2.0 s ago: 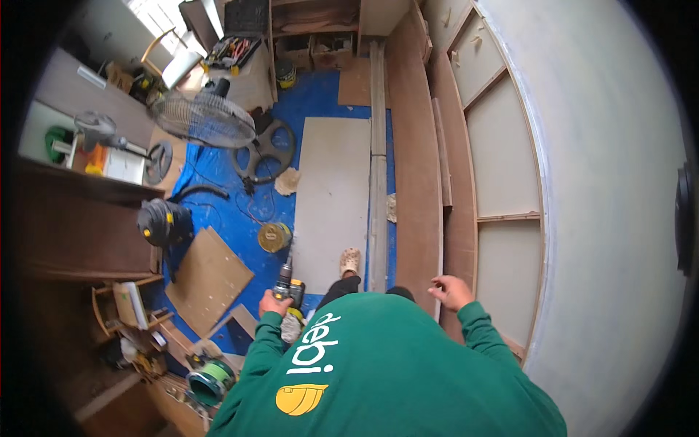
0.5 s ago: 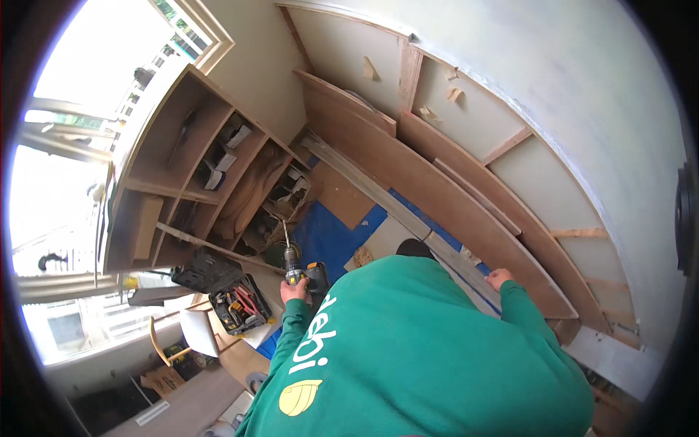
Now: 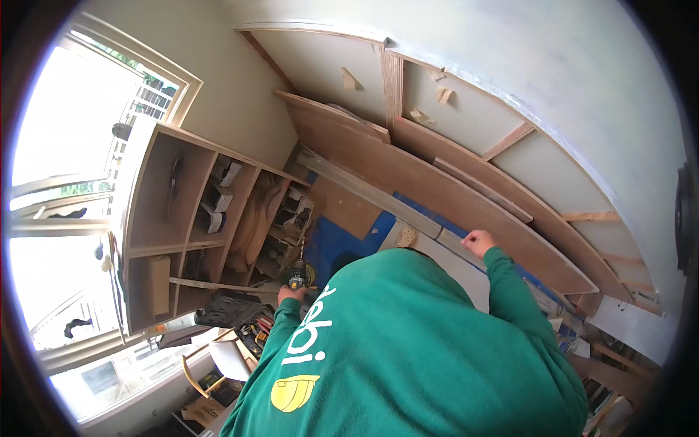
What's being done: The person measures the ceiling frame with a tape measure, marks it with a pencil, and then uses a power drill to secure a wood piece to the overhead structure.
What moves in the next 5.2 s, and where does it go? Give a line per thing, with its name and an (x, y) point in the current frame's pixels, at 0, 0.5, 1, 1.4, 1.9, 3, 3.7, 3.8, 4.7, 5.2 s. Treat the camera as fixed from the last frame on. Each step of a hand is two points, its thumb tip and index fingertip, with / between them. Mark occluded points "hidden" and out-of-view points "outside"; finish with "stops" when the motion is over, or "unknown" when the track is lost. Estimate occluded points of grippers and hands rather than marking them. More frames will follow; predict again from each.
cordless power drill: (299, 279) (284, 248) (280, 217) (275, 231) (267, 239) (267, 239) (266, 239) (271, 240) (217, 195) (161, 214)
left hand: (304, 290)/(289, 289) (290, 257)/(278, 255) (279, 231)/(269, 224) (273, 245)/(263, 237) (267, 250)/(259, 245) (266, 249)/(259, 245) (267, 250)/(259, 245) (271, 251)/(262, 243) (216, 217)/(206, 203) (161, 222)/(150, 219)
right hand: (462, 242)/(467, 242) (467, 281)/(469, 285) (405, 287)/(409, 288) (404, 290)/(409, 292) (395, 277)/(399, 278) (389, 291)/(394, 293) (386, 285)/(391, 288) (387, 288)/(391, 291) (316, 205)/(318, 192) (352, 225)/(359, 215)

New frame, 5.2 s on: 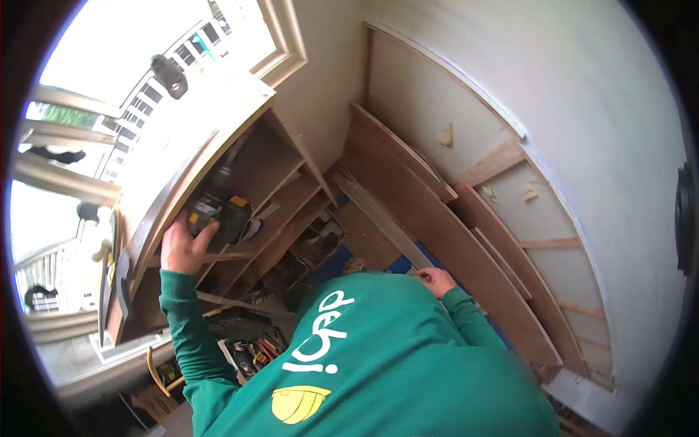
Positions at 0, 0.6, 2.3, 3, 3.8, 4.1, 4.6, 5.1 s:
black tape measure with green blade: hidden hidden outside outside outside outside (504, 432) (529, 403)
left hand: (216, 227)/(193, 211) (205, 202)/(183, 198) (444, 278)/(441, 269) (525, 319)/(534, 314) (514, 375)/(514, 365) (508, 385)/(506, 380) (494, 399)/(494, 390) (525, 384)/(514, 367)
right hand: (416, 283)/(421, 274) (434, 259)/(438, 253) (483, 384)/(477, 384) (435, 414)/(426, 416) outside outside (492, 426)/(489, 428) (506, 395)/(530, 376)

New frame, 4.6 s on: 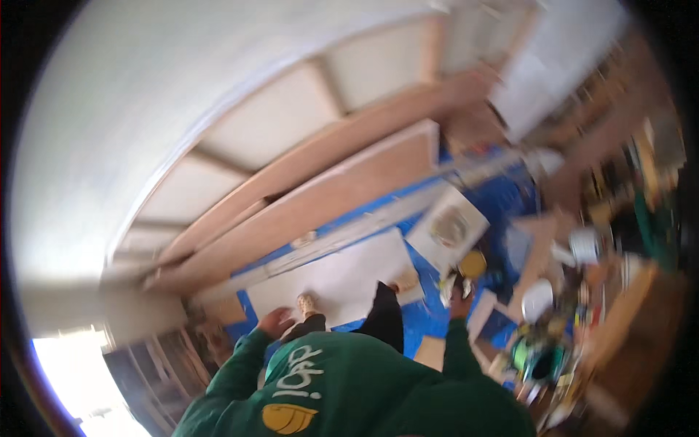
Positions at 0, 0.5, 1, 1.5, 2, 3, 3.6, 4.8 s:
black tape measure with green blade: (462, 287) (192, 336) (174, 365) (179, 384) (176, 408) (139, 358) (139, 299) (140, 285)
left hand: (293, 322)/(291, 312) (214, 312)/(219, 303) (184, 353)/(189, 344) (194, 378)/(195, 369) (188, 405)/(189, 397) (153, 357)/(156, 351) (148, 292)/(152, 291) (148, 275)/(150, 275)
right hand: (454, 289)/(467, 287) (233, 331)/(204, 304) (182, 348)/(167, 331) (171, 341)/(164, 337) (68, 284)/(65, 269) unknown

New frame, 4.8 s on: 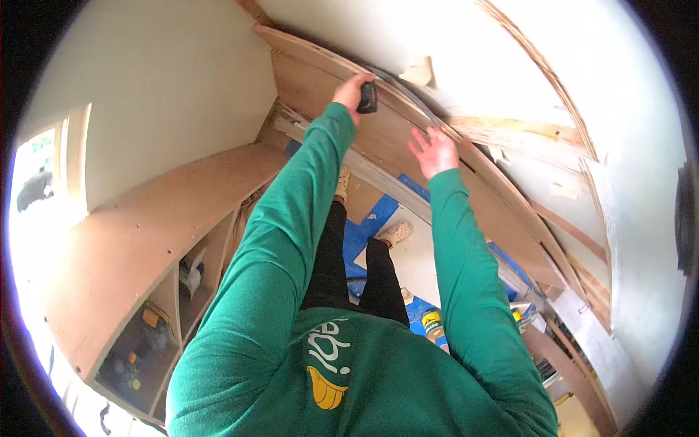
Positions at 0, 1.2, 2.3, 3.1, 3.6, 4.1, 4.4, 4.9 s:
black tape measure with green blade: (367, 97) (402, 179) (401, 111) (392, 113) (389, 114) (395, 209) (431, 286) (455, 284)
left hand: (368, 74)/(371, 79) (298, 89)/(302, 93) (309, 61)/(312, 58) (332, 133)/(334, 130) (326, 240)/(323, 231) (295, 264)/(293, 261) (287, 234)/(286, 223) (351, 243)/(344, 227)
right hand: (430, 130)/(433, 124) (408, 199)/(399, 156) (397, 115)/(396, 97) (388, 124)/(390, 99) (384, 125)/(382, 96) (392, 226)/(383, 194) (427, 299)/(423, 276) (449, 295)/(448, 273)

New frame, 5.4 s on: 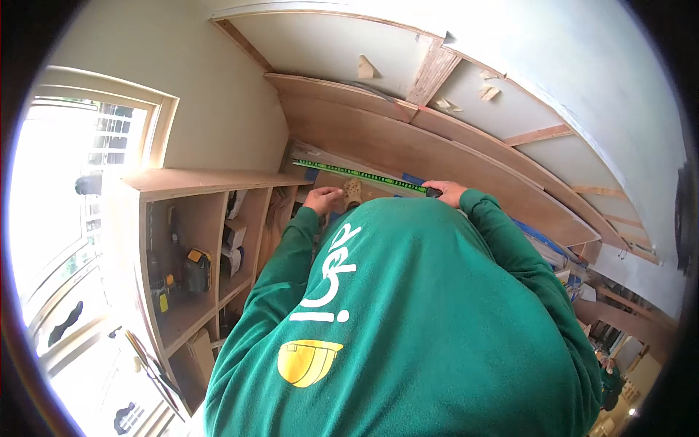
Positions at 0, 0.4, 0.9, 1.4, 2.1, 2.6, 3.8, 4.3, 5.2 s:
black tape measure with green blade: (435, 193) (426, 202) (429, 212) (426, 207) (429, 199) (435, 210) (444, 215) (443, 217) (402, 121)
left hand: (339, 191)/(339, 193) (343, 178)/(346, 186) (352, 177)/(351, 184) (336, 172)/(336, 178) (339, 171)/(340, 176) (318, 213)/(313, 211) (322, 211)/(316, 209) (322, 208)/(315, 207) (329, 240)/(326, 242)
right hand: (429, 206)/(421, 188) (419, 214)/(413, 195) (425, 223)/(418, 207) (419, 218)/(412, 202) (428, 210)/(419, 191) (429, 220)/(425, 202) (439, 225)/(435, 210) (441, 227)/(436, 212) (389, 125)/(386, 113)

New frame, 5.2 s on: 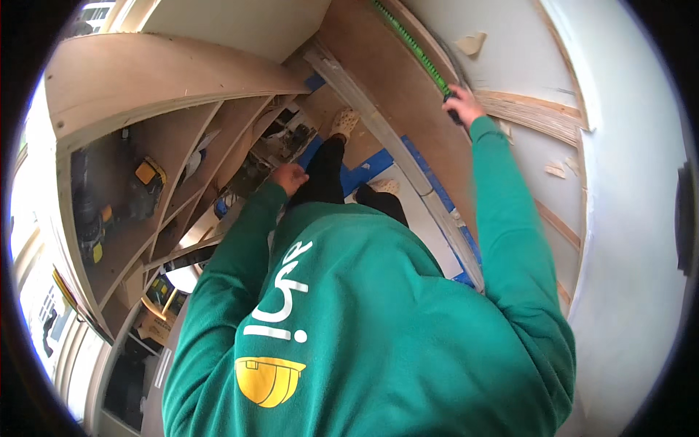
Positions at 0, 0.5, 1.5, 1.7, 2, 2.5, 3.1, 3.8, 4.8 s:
black tape measure with green blade: (454, 108) (435, 79) (446, 72) stops
left hand: (305, 179)/(300, 178) (291, 217)/(288, 217) (299, 208)/(295, 207) (304, 204)/(300, 203) (304, 206)/(300, 205) (304, 205)/(300, 204) (306, 204)/(301, 204) (306, 205)/(302, 206) (542, 214)/(581, 221)
right hand: (441, 103)/(442, 86) (426, 72)/(425, 62) (437, 60)/(436, 62) (441, 54)/(434, 59) stops

